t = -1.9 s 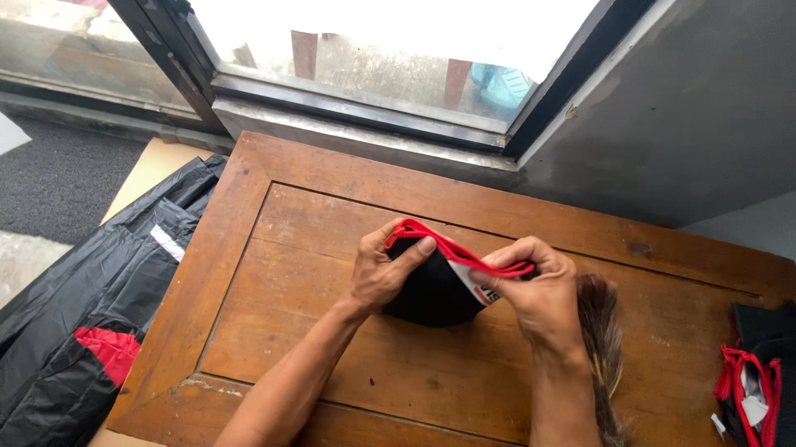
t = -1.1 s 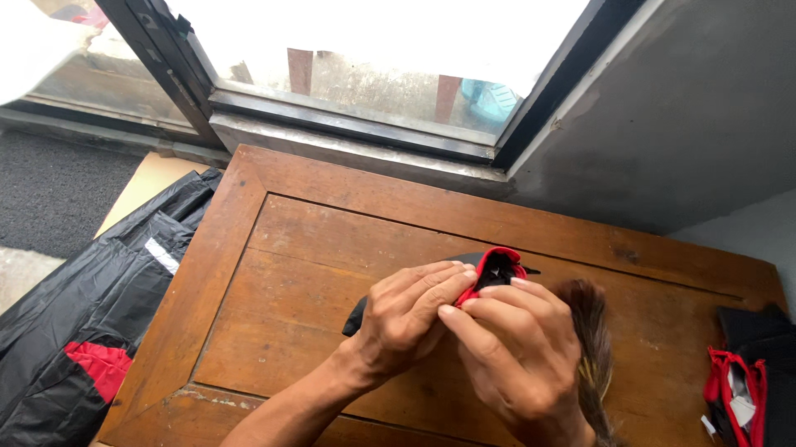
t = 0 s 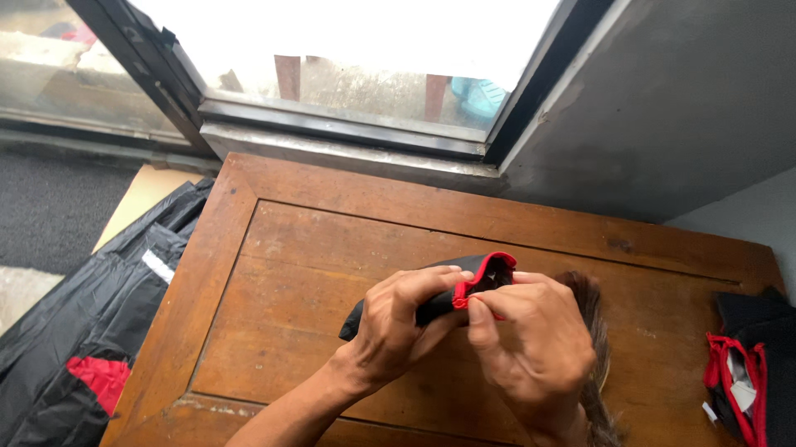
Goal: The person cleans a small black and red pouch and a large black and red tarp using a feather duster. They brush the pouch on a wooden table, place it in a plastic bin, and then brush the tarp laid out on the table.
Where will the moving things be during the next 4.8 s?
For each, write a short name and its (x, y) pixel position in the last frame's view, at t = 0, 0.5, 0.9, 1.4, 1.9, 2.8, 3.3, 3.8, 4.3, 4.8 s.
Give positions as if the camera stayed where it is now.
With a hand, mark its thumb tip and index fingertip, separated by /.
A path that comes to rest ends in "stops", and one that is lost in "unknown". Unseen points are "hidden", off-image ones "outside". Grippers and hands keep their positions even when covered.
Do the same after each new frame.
black pouch with red zipper: (450, 296) (468, 294) (458, 284) (436, 262) (444, 271) (431, 254) (434, 251) (430, 268) (441, 293) (439, 291)
brown feather duster: (595, 354) (595, 354) (595, 354) (595, 354) (595, 354) (595, 354) (595, 354) (595, 354) (559, 338) (528, 288)
left hand: (471, 314)/(450, 282) (471, 319)/(458, 310) (430, 289)/(425, 282) (433, 266)/(409, 238) (436, 260)/(418, 249) (428, 283)/(392, 224) (425, 307)/(387, 216) (414, 270)/(388, 223) (419, 263)/(407, 241) (399, 245)/(400, 234)
right hand: (477, 310)/(479, 310) (490, 298)/(495, 314) (505, 265)/(512, 280) (476, 256)/(484, 253) (458, 238)/(469, 254) (432, 274)/(467, 239) (419, 299)/(465, 243) (449, 263)/(463, 277) (563, 339)/(595, 320) (556, 343)/(559, 311)

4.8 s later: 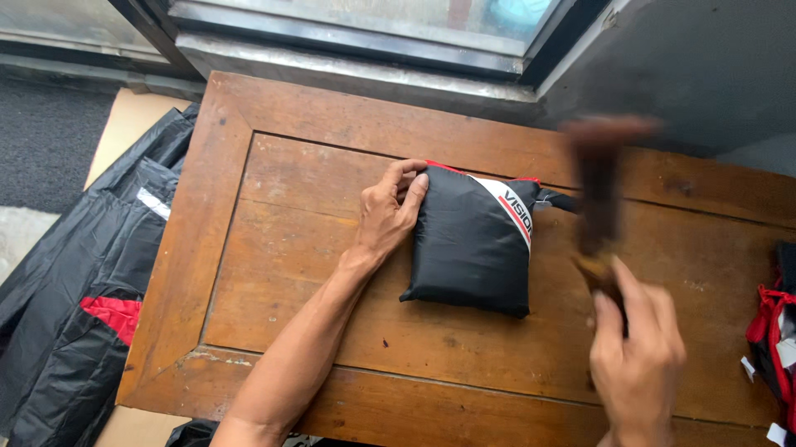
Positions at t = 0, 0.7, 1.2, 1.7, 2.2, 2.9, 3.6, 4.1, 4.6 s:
black pouch with red zipper: (471, 241) (470, 221) (472, 227) (531, 175) (472, 226) (460, 258) (417, 242) (427, 219) (395, 198)
brown feather duster: (598, 248) (497, 249) (501, 274) (531, 231) (590, 199) (496, 225) (546, 193) (494, 316) (460, 298)
left hand: (425, 186)/(425, 172) (425, 182)/(425, 174) (431, 183)/(425, 163) (474, 226)/(460, 166) (442, 181)/(444, 163) (389, 141)/(432, 175) (398, 173)/(400, 158) (386, 167)/(386, 154) (379, 160)/(391, 166)
right hand: (608, 303)/(617, 268) (553, 270)/(521, 259) (554, 285)/(519, 270) (597, 265)/(568, 222) (639, 266)/(611, 215) (541, 267)/(512, 239) (578, 229)/(566, 208) (537, 296)/(505, 300) (516, 291)/(486, 280)

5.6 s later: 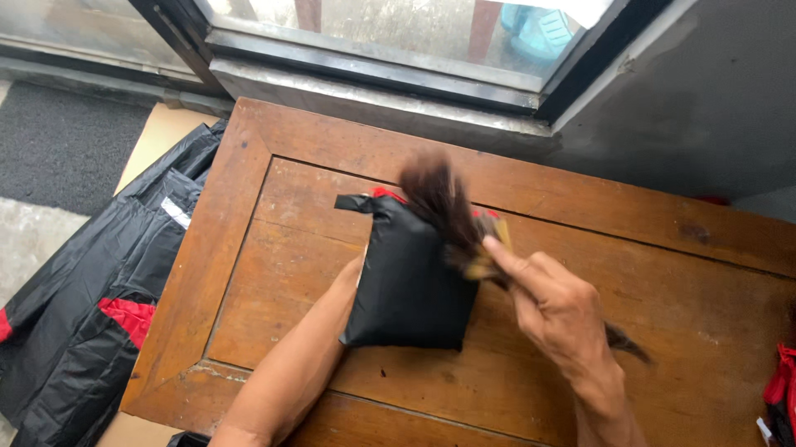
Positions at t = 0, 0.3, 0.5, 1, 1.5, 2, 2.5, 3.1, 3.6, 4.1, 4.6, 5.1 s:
black pouch with red zipper: (414, 276) (418, 293) (418, 291) (425, 276) (440, 271) (453, 268) (418, 269) (443, 229) (424, 229) (452, 260) (452, 274) (434, 292)
brown feather duster: (473, 248) (460, 261) (456, 270) (483, 274) (545, 246) (518, 222) (538, 215) (413, 324) (579, 226) (459, 343) (556, 234) (569, 264)
left hand: (393, 193)/(419, 213) (395, 188)/(430, 215) (395, 185)/(435, 218) (382, 184)/(422, 205) (398, 184)/(446, 210) (440, 224)/(424, 196) (395, 208)/(406, 210) (400, 195)/(415, 206) (384, 185)/(389, 188) (385, 176)/(438, 219) (454, 246)/(436, 235) (461, 232)/(431, 177)
right hand: (516, 283)/(492, 247) (500, 302)/(473, 265) (499, 305)/(461, 281) (525, 308)/(500, 271) (572, 283)/(567, 234) (532, 263)/(527, 226) (564, 262)/(561, 233) (463, 326)/(440, 313) (604, 280)/(599, 262) (519, 361)/(470, 346) (579, 274)/(570, 252) (446, 280)/(475, 234)

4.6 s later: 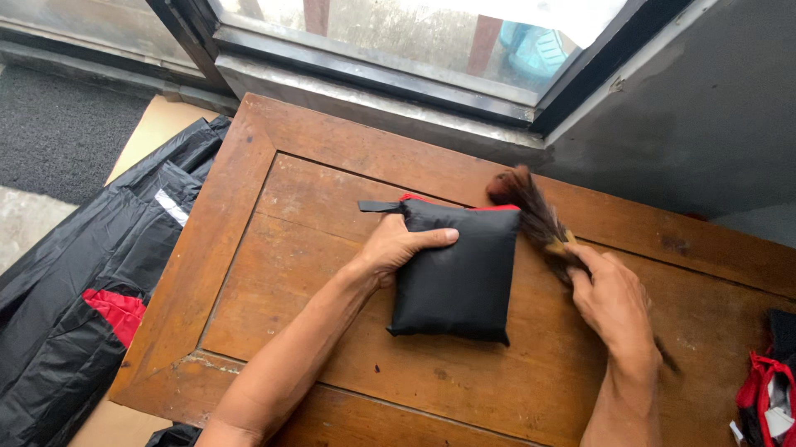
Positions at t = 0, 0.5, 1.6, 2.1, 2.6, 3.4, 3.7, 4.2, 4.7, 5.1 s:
black pouch with red zipper: (456, 271) (443, 285) (455, 276) (438, 284) (443, 284) (459, 280) (453, 279) (443, 275) (458, 276) (455, 277)
brown feather duster: (553, 238) (570, 263) (554, 256) (466, 273) (445, 237) (419, 353) (523, 323) (497, 316) (524, 306) (540, 288)
left hand: (461, 243)/(442, 233) (474, 226)/(447, 173) (425, 262)/(387, 218) (404, 274)/(398, 256) (390, 269)/(400, 260) (375, 247)/(398, 263) (421, 290)/(399, 261) (453, 330)/(400, 251) (455, 332)/(393, 248) (396, 265)/(409, 251)
right hand: (574, 278)/(565, 256) (452, 275)/(481, 233) (588, 348)/(601, 328) (495, 376)/(492, 332) (481, 327)/(469, 281) outside/(462, 418) (527, 426)/(534, 388) (505, 431)/(512, 392) (520, 405)/(523, 364) (539, 390)/(546, 353)

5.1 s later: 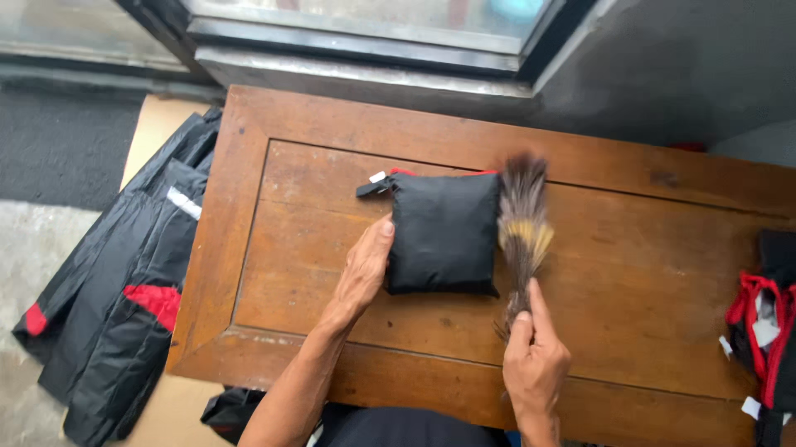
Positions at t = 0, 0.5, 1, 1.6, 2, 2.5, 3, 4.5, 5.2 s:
black pouch with red zipper: (444, 233) (447, 233) (424, 235) (460, 217) (491, 210) (421, 245) (459, 259) (462, 286) outside
brown feather duster: (524, 233) (377, 219) (485, 259) (445, 239) (462, 245) (581, 214) (418, 271) (549, 238) (546, 230)
left hand: (387, 230)/(401, 216) (323, 217)/(375, 213) (384, 219)/(366, 199) (419, 256)/(365, 191) (428, 263)/(365, 198) (482, 298)/(476, 272) (413, 271)/(392, 280) (440, 316)/(422, 266) outside/(656, 411)
right hand: (529, 323)/(535, 290) (418, 302)/(406, 263) (504, 345)/(510, 320) (495, 315)/(489, 285) (520, 334)/(516, 304) (578, 322)/(593, 293) (458, 361)/(449, 323) (559, 330)/(578, 303) outside

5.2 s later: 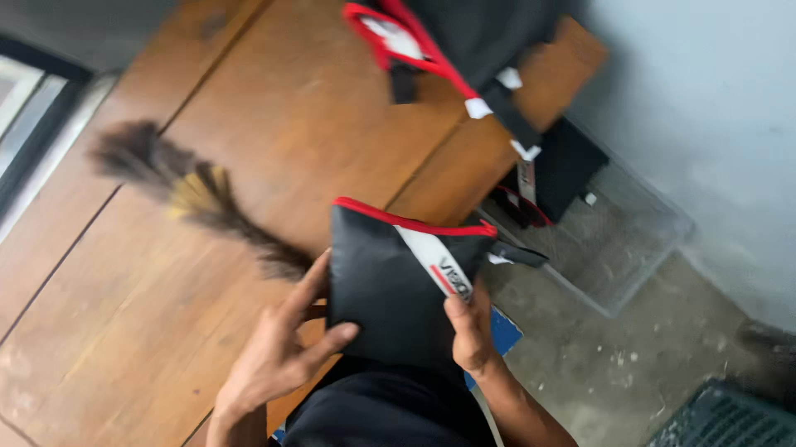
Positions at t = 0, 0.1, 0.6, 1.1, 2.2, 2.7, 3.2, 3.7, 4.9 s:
black pouch with red zipper: (398, 288) (442, 290) (549, 274) (539, 204) (434, 165) (434, 165) hidden hidden hidden
brown feather duster: (199, 196) (199, 196) (199, 196) (199, 196) (199, 196) (199, 196) (348, 144) (91, 271) (329, 117)
left hand: (354, 333)/(332, 255) (409, 326)/(389, 244) (518, 282)/(518, 235) (522, 239)/(520, 201) (394, 362)/(394, 332) (295, 307)/(294, 288) (177, 350)/(179, 344) (52, 431)/(37, 422) (61, 374)/(57, 366)
right hand: (452, 301)/(455, 255) (490, 306)/(493, 266) (528, 297)/(563, 270) (528, 228)/(555, 208) (472, 160)/(509, 142) (336, 265)/(325, 209) (363, 214)/(342, 188) (105, 353)/(79, 341) (304, 157)/(301, 113)

